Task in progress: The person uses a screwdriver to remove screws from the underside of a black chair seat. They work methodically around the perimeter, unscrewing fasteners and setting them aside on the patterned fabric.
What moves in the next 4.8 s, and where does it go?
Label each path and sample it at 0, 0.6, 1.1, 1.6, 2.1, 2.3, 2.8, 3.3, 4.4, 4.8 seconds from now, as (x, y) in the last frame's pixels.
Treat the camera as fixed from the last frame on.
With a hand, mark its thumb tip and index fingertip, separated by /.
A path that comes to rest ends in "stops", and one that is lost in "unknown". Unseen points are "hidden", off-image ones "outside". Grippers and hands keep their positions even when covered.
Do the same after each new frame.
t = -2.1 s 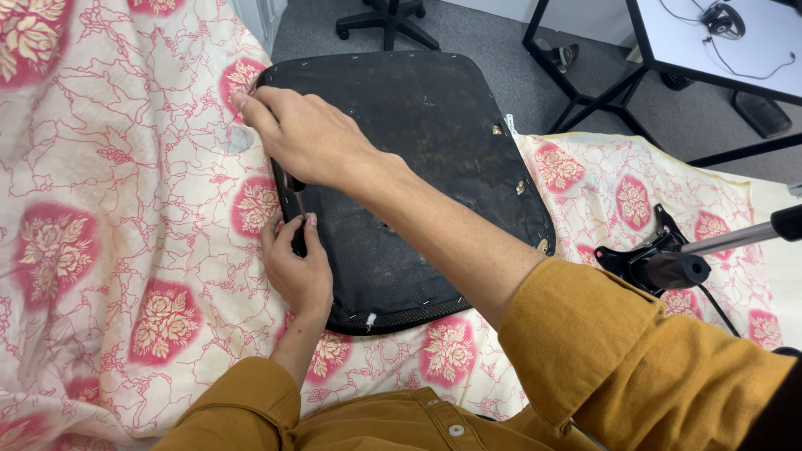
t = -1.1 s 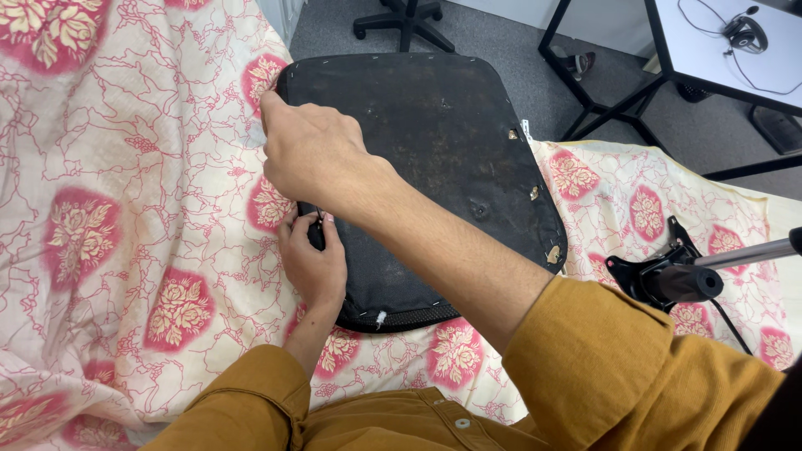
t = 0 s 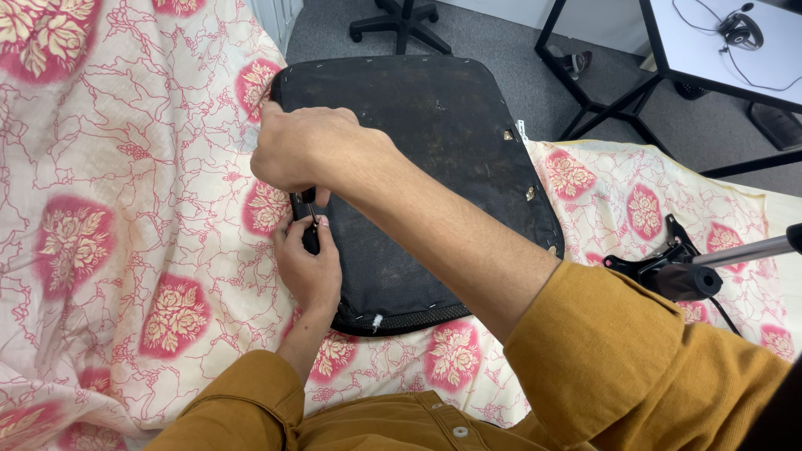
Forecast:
screwdriver with dark handle: (308, 195) (308, 208) (307, 218) (314, 201) (316, 223) (324, 209) (326, 224) (314, 194) (330, 181) (330, 185)
right hand: (288, 164)/(297, 139) (226, 183)/(273, 208) (212, 123)/(189, 132) (282, 90)/(271, 161) (268, 105)/(263, 175) (300, 89)/(280, 147) (294, 120)/(291, 85) (286, 156)/(278, 116) (319, 129)/(316, 132) (269, 163)/(273, 164)

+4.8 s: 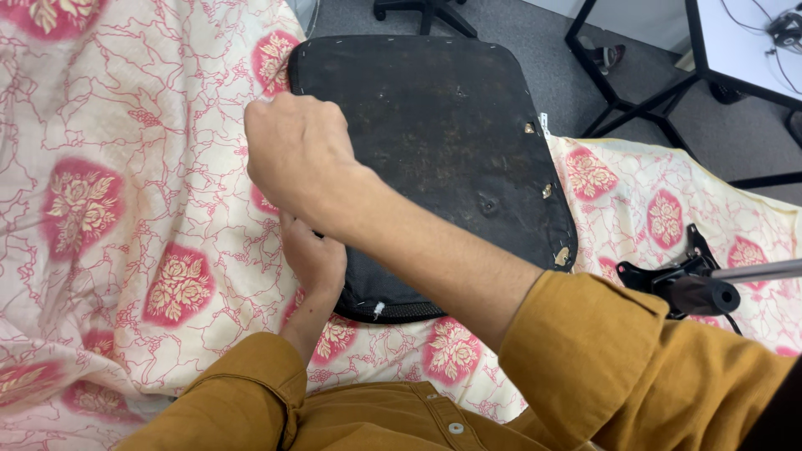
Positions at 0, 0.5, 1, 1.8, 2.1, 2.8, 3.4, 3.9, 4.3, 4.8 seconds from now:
screwdriver with dark handle: (336, 171) (335, 177) (330, 180) (325, 197) (340, 124) (322, 124) (318, 191) (324, 191) (315, 200) (321, 189)
left hand: (334, 205)/(314, 193) (332, 207)/(324, 203) (331, 205)/(323, 203) (330, 206)/(321, 203) (331, 203)/(323, 202) (330, 204)/(320, 200) (327, 202)/(320, 200) (327, 202)/(321, 199) (321, 194)/(321, 188) (327, 198)/(334, 200)
right hand: (274, 145)/(278, 146) (308, 120)/(343, 133) (242, 95)/(312, 159) (276, 77)/(280, 122) (313, 83)/(311, 115) (285, 88)/(292, 135) (284, 175)/(279, 170) (331, 161)/(330, 174) (307, 170)/(303, 168) (290, 147)/(307, 149)

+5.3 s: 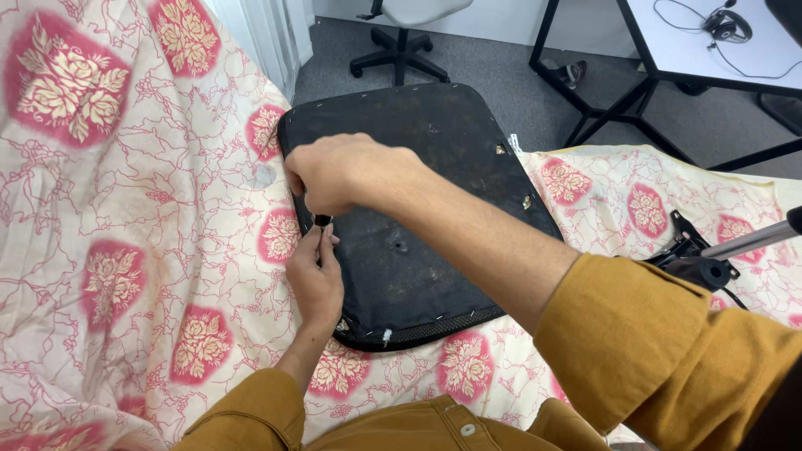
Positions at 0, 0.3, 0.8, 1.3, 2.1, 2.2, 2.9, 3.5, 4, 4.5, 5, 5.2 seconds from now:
screwdriver with dark handle: (322, 219) (321, 227) (321, 237) (322, 222) (324, 218) (323, 219) (324, 229) (329, 221) (323, 230) (325, 216) (323, 223) (322, 224)
right hand: (324, 202)/(311, 194) (321, 209)/(310, 206) (287, 194)/(305, 187) (320, 198)/(301, 194) (306, 199)/(303, 181) (321, 197)/(300, 187) (308, 191)/(320, 189) (339, 202)/(322, 195) (299, 192)/(315, 194) (323, 196)/(313, 193) (312, 197)/(310, 199) (291, 191)/(315, 195)

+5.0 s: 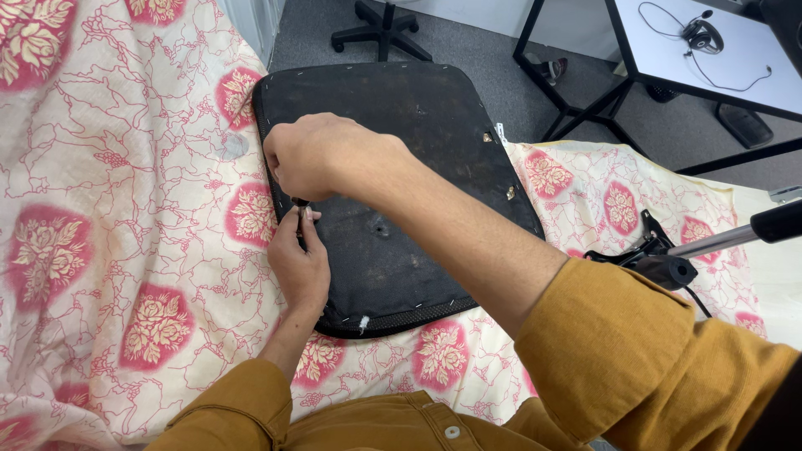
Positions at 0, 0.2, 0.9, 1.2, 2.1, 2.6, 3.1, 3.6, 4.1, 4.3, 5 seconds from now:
screwdriver with dark handle: (301, 202) (300, 203) (302, 196) (299, 218) (304, 197) (306, 202) (301, 203) (301, 203) (304, 205) (302, 216) (303, 206)
right hand: (290, 171)/(287, 174) (266, 163)/(294, 170) (312, 174)/(292, 180) (293, 179)/(295, 176) (308, 176)/(292, 181) (284, 157)/(318, 178) (302, 185)/(290, 185) (278, 158)/(314, 186) (315, 186)/(299, 190) (313, 191)/(316, 194) (325, 186)/(302, 173)

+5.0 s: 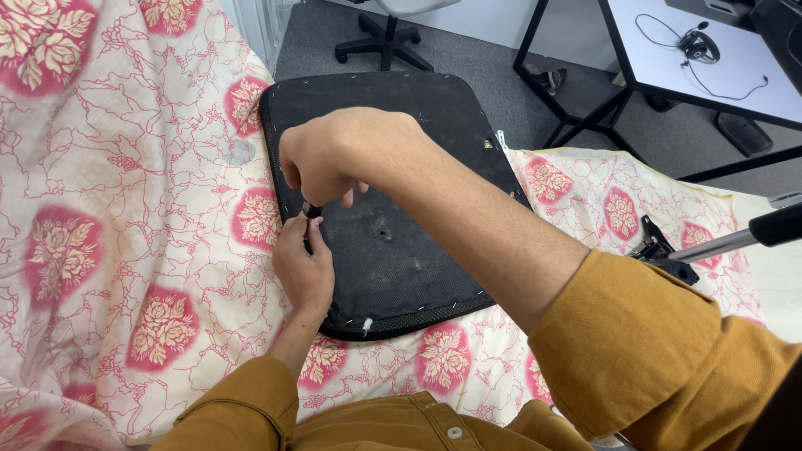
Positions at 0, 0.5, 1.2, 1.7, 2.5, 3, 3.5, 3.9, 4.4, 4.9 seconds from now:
screwdriver with dark handle: (312, 210) (306, 221) hidden hidden (294, 227) (310, 223) (315, 203) (315, 209) (314, 218) (313, 226)
left hand: (313, 224)/(318, 217) (311, 223)/(316, 223) (315, 238)/(316, 243) (311, 237)/(306, 231) (311, 232)/(294, 232) (313, 235)/(303, 236) (314, 235)/(301, 237) (315, 236)/(303, 238) (313, 233)/(301, 232) (312, 236)/(295, 235)
right hand: (333, 191)/(311, 178) (323, 208)/(309, 200) (201, 198)/(279, 246) (218, 161)/(207, 179) (256, 144)/(275, 150) (270, 159)/(301, 156) (284, 157)/(325, 163) (303, 175)/(328, 150) (297, 175)/(328, 165) (314, 215)/(310, 199)

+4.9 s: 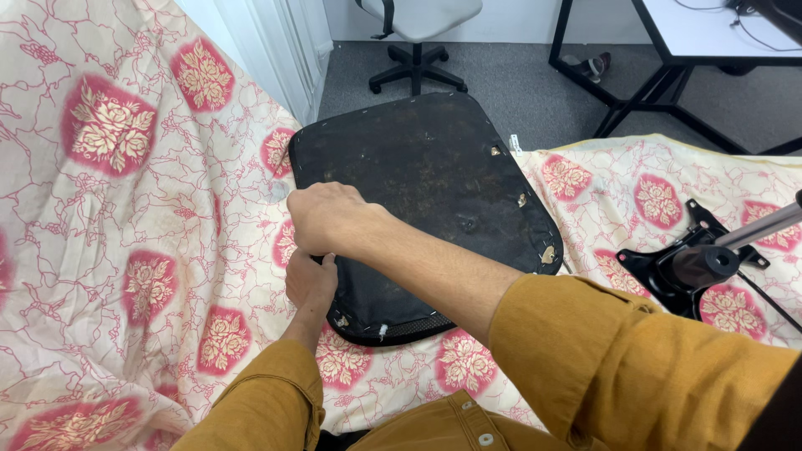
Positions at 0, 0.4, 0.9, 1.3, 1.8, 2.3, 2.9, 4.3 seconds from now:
screwdriver with dark handle: (318, 248) (318, 254) (317, 240) (313, 234) (312, 224) (318, 216) hidden (291, 176)
left hand: (332, 255)/(319, 256) (330, 254)/(315, 255) (330, 251)/(321, 252) (330, 246)/(319, 251) (326, 247)/(316, 252) (324, 248)/(315, 253) (327, 252)/(306, 248) (345, 227)/(320, 219)
right hand: (315, 239)/(312, 226) (319, 247)/(304, 215) (311, 217)/(305, 189) (281, 200)/(303, 189) (304, 213)/(319, 207) (293, 183)/(328, 185) (254, 217)/(261, 209) (250, 164)/(276, 194)

